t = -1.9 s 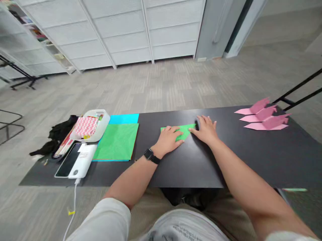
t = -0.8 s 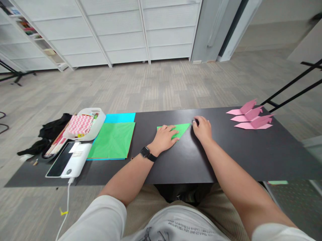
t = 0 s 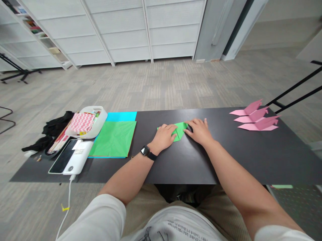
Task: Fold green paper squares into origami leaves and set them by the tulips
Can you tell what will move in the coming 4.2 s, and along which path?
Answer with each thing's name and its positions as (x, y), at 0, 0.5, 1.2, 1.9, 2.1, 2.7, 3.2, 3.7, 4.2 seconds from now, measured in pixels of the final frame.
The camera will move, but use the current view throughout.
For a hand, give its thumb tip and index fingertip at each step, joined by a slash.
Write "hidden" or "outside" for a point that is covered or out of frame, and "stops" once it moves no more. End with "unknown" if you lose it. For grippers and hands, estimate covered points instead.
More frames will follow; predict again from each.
folded green origami paper: (178, 131) (177, 131) (178, 130) (181, 122) (180, 121) (184, 129) (184, 138) (176, 126) (174, 124)
left hand: (176, 135)/(178, 128) (176, 135)/(178, 129) (178, 139)/(177, 133) (171, 124)/(171, 126) (171, 122)/(169, 123) (174, 127)/(173, 122) (172, 134)/(181, 134) (173, 131)/(173, 126) (174, 132)/(172, 128)
right hand: (185, 130)/(184, 124) (180, 140)/(182, 124) (188, 132)/(185, 127) (198, 119)/(200, 110) (201, 118)/(193, 116) (189, 124)/(191, 127) (186, 130)/(186, 130) (191, 130)/(184, 127) (193, 132)/(183, 125)

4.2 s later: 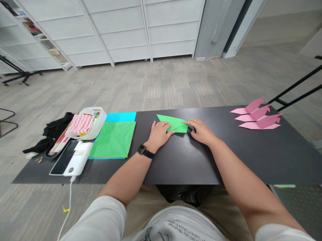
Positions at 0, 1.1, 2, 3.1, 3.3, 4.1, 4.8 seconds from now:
folded green origami paper: (174, 124) (177, 130) (179, 133) (179, 133) (179, 133) (177, 129) (177, 130)
left hand: (174, 132)/(172, 128) (180, 141)/(178, 138) (181, 144)/(178, 140) (180, 145)/(180, 135) (180, 144)/(180, 136) (178, 139)/(176, 133) (179, 141)/(177, 134)
right hand: (193, 132)/(183, 125) (189, 129)/(185, 130) (187, 129)/(186, 130) (186, 129)/(184, 126) (186, 129)/(184, 127) (180, 135)/(182, 135) (183, 131)/(186, 134)

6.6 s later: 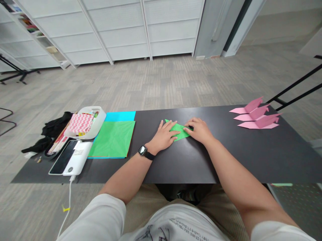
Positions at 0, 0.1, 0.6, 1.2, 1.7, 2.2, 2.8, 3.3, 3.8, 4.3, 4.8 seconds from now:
folded green origami paper: (178, 131) (180, 131) (180, 132) (179, 131) (180, 121) (179, 124) (182, 123) (183, 122) (184, 129) (184, 124) (181, 118)
left hand: (176, 138)/(180, 134) (174, 137)/(180, 132) (177, 135)/(175, 129) (176, 138)/(175, 129) (175, 131)/(172, 127) (172, 128)/(171, 129) (174, 125)/(175, 123) (173, 124)/(173, 126) (173, 125)/(173, 127) (173, 126)/(172, 127) (169, 121)/(167, 123)
right hand: (185, 129)/(184, 128) (187, 128)/(186, 128) (188, 123)/(186, 125) (186, 128)/(184, 128) (191, 121)/(190, 122) (187, 127)/(184, 127) (192, 124)/(187, 125) (189, 127)/(182, 125) (187, 133)/(184, 135) (182, 134)/(184, 134) (187, 133)/(186, 126)

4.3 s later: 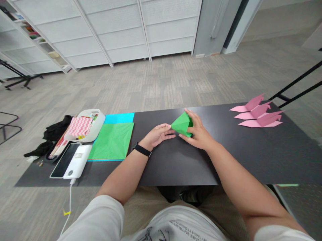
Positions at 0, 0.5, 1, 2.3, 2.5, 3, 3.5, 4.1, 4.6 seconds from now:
folded green origami paper: (182, 125) (178, 118) (179, 128) (182, 141) (182, 141) (181, 140) (180, 140) (179, 140) (178, 141)
left hand: (171, 127)/(170, 128) (166, 122)/(165, 124) (165, 123)/(168, 125) (174, 136)/(180, 133) (175, 137)/(179, 131) (172, 133)/(180, 129) (172, 133)/(178, 129) (165, 144)/(167, 140) (171, 141)/(174, 133)
right hand: (180, 135)/(182, 134) (184, 134)/(184, 127) (201, 112)/(191, 116) (184, 133)/(180, 133) (184, 134)/(179, 133) (182, 131)/(179, 129) (182, 130)/(178, 128) (182, 131)/(177, 128) (181, 133)/(177, 127)

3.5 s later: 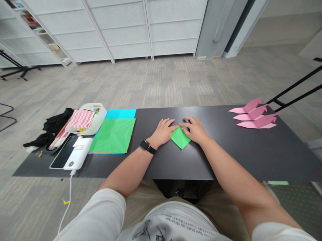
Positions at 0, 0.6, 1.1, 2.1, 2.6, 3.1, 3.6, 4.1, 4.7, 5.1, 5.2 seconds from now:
folded green origami paper: (181, 137) (179, 137) (178, 138) (179, 138) (180, 140) (180, 148) (179, 151) stops
left hand: (173, 130)/(179, 126) (166, 140)/(168, 136) (172, 137)/(175, 130) (173, 139)/(176, 134) (173, 140)/(176, 134) (175, 148)/(178, 141) (175, 150)/(180, 142) (176, 150)/(178, 140) (161, 158)/(166, 151) (174, 158)/(175, 149) (174, 158)/(175, 149)
right hand: (183, 128)/(179, 125) (183, 129)/(178, 125) (182, 130)/(178, 124) (192, 138)/(187, 136) (196, 137)/(193, 133) (196, 137)/(193, 136) (180, 145)/(176, 140) (181, 147)/(174, 139) (180, 147)/(175, 141) stops

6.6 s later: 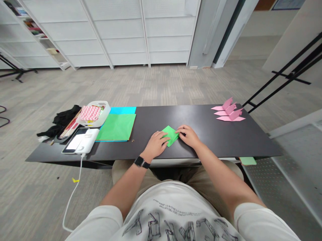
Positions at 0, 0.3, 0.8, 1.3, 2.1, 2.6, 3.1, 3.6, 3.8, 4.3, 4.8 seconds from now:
right hand: (180, 133)/(174, 133) (180, 134)/(175, 135) (180, 135)/(176, 135) (179, 135)/(176, 135) (176, 132)/(175, 132) (175, 132)/(175, 132) (174, 132)/(173, 132) (173, 132)/(173, 133) (173, 132)/(172, 130) (175, 133)/(174, 133) (176, 131)/(174, 132)

